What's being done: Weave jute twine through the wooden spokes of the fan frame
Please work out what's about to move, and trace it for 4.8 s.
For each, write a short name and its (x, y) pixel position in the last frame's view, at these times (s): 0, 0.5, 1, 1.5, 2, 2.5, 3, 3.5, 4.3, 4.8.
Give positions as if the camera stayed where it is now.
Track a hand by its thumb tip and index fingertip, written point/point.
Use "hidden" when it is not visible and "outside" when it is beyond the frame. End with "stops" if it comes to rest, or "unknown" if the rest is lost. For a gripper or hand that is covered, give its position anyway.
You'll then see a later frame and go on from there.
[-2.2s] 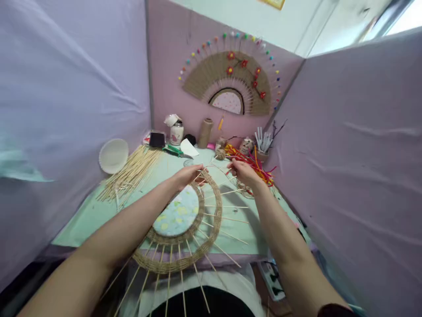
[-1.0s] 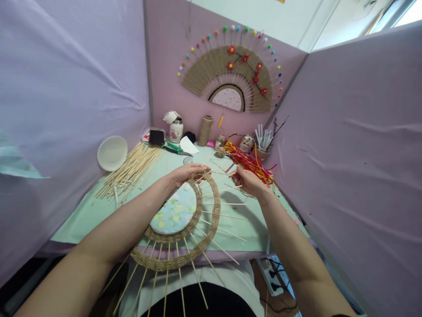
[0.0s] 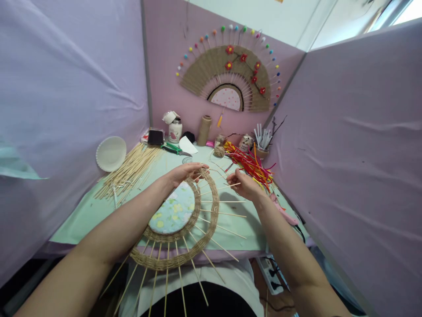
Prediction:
semicircular fan frame with wooden spokes: (184, 222) (182, 225) (182, 224) (181, 224) (180, 222) (176, 210) (185, 208) stops
strand of jute twine: (228, 179) (220, 191) (228, 186) (235, 181) (235, 189) (219, 176) (211, 180) (211, 178) (227, 172) (231, 172)
left hand: (205, 165)/(207, 167) (203, 163)/(206, 170) (202, 165)/(207, 170) (204, 171)/(208, 172) (200, 166)/(206, 168) (182, 147)/(193, 147) (175, 154)/(186, 151) (175, 156)/(186, 153) stops
right hand: (236, 167)/(228, 179) (228, 173)/(220, 192) (238, 171)/(227, 187) (246, 169)/(236, 180) (247, 179)/(237, 189) (227, 170)/(221, 172) (217, 172)/(210, 178) (216, 171)/(212, 177) (234, 169)/(233, 171) (244, 168)/(239, 170)

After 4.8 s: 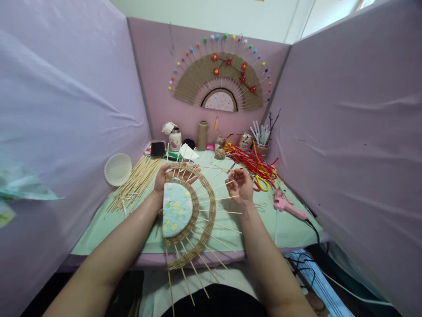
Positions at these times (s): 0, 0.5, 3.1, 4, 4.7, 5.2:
semicircular fan frame with wooden spokes: (189, 212) (188, 212) hidden (175, 211) (181, 191) (182, 191)
strand of jute twine: (229, 173) (228, 175) (214, 207) (215, 205) (228, 191) (231, 191)
right hand: (242, 167)/(237, 170) (234, 169)/(231, 175) (215, 208)/(216, 212) (216, 206)/(216, 210) (230, 194)/(226, 192) (233, 192)/(229, 191)

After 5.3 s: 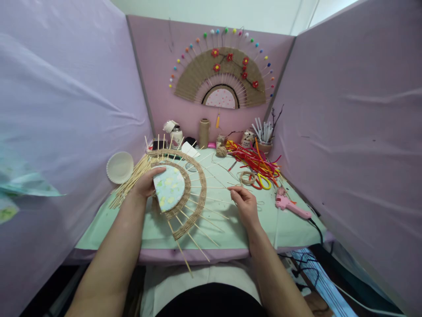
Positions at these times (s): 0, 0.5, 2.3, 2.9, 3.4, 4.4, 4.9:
semicircular fan frame with wooden spokes: (182, 188) (187, 180) (179, 162) (175, 161) (177, 164) (189, 154) (185, 156)
left hand: (166, 170)/(172, 170) (169, 167)/(174, 164) (158, 160)/(163, 158) (155, 159)/(160, 157) (159, 160)/(163, 159) (169, 155)/(175, 152) (166, 158)/(172, 155)
right hand: (232, 191)/(228, 189) (246, 186)/(229, 193) unknown

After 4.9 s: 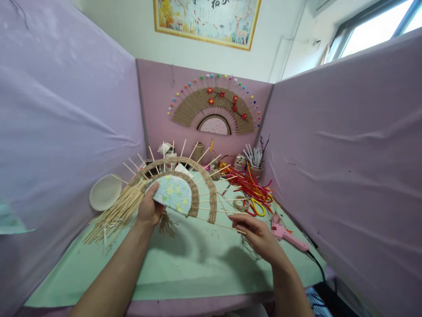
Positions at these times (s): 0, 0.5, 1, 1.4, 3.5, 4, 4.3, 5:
semicircular fan frame with wooden spokes: (179, 181) (175, 178) (179, 181) (188, 200) (180, 199) stops
strand of jute twine: (231, 218) (240, 218) (217, 222) (231, 235) (253, 243) (255, 247) (254, 251) (240, 257)
left hand: (159, 183)/(166, 180) (154, 182)/(158, 178) (157, 186)/(162, 182) (169, 190)/(175, 188) (163, 190)/(165, 188) stops
right hand: (236, 224)/(229, 218) (241, 221)/(237, 216) (218, 225)/(214, 227) (229, 225)/(227, 228) (286, 218)/(272, 220) (287, 220)/(270, 225) (287, 224)/(270, 237) (269, 227)/(249, 243)

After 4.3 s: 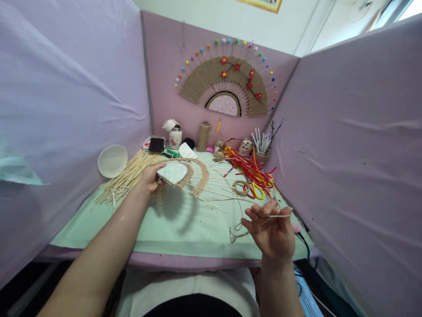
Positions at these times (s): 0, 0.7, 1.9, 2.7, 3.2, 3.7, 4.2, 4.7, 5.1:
semicircular fan frame with wooden spokes: (184, 173) (186, 174) (188, 171) (191, 173) (193, 177) (190, 176) (189, 176) (202, 187) (205, 190)
strand of jute twine: (251, 224) (236, 227) (214, 210) (208, 211) (213, 213) (228, 208) (237, 209) (231, 206) (229, 213)
left hand: (167, 165)/(169, 164) (168, 165)/(169, 165) (168, 162)/(171, 161) (170, 163)/(174, 160) (173, 166)/(177, 165) (171, 165)/(175, 164) (171, 165)/(174, 164) (183, 172)/(186, 171) (187, 176)/(190, 175)
right hand: (287, 204)/(268, 213) (269, 205)/(247, 217) (219, 212)/(222, 203) (210, 209)/(202, 211) (217, 208)/(214, 215) (235, 205)/(238, 213) (245, 208)/(244, 210) (225, 201)/(223, 204) (225, 201)/(222, 199)

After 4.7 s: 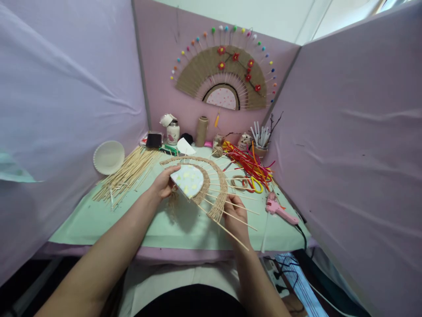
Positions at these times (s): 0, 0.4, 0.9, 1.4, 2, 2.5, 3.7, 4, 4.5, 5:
semicircular fan frame with wooden spokes: (200, 181) (203, 185) (207, 185) (205, 186) (202, 189) (197, 192) (200, 199) stops
strand of jute twine: (229, 200) (227, 207) (233, 207) hidden hidden hidden (242, 216) (241, 216) (248, 226) (253, 225)
left hand: (181, 167)/(184, 166) (185, 171)/(188, 170) (177, 184)/(176, 183) (227, 236)/(222, 206) (214, 225)/(214, 208) (203, 204)/(219, 208) (217, 225)/(216, 222) (217, 226)/(218, 222) (216, 226)/(215, 221) (213, 225)/(212, 219)
right hand: (224, 196)/(221, 198) (223, 195)/(221, 193) (228, 194)/(229, 190) unknown

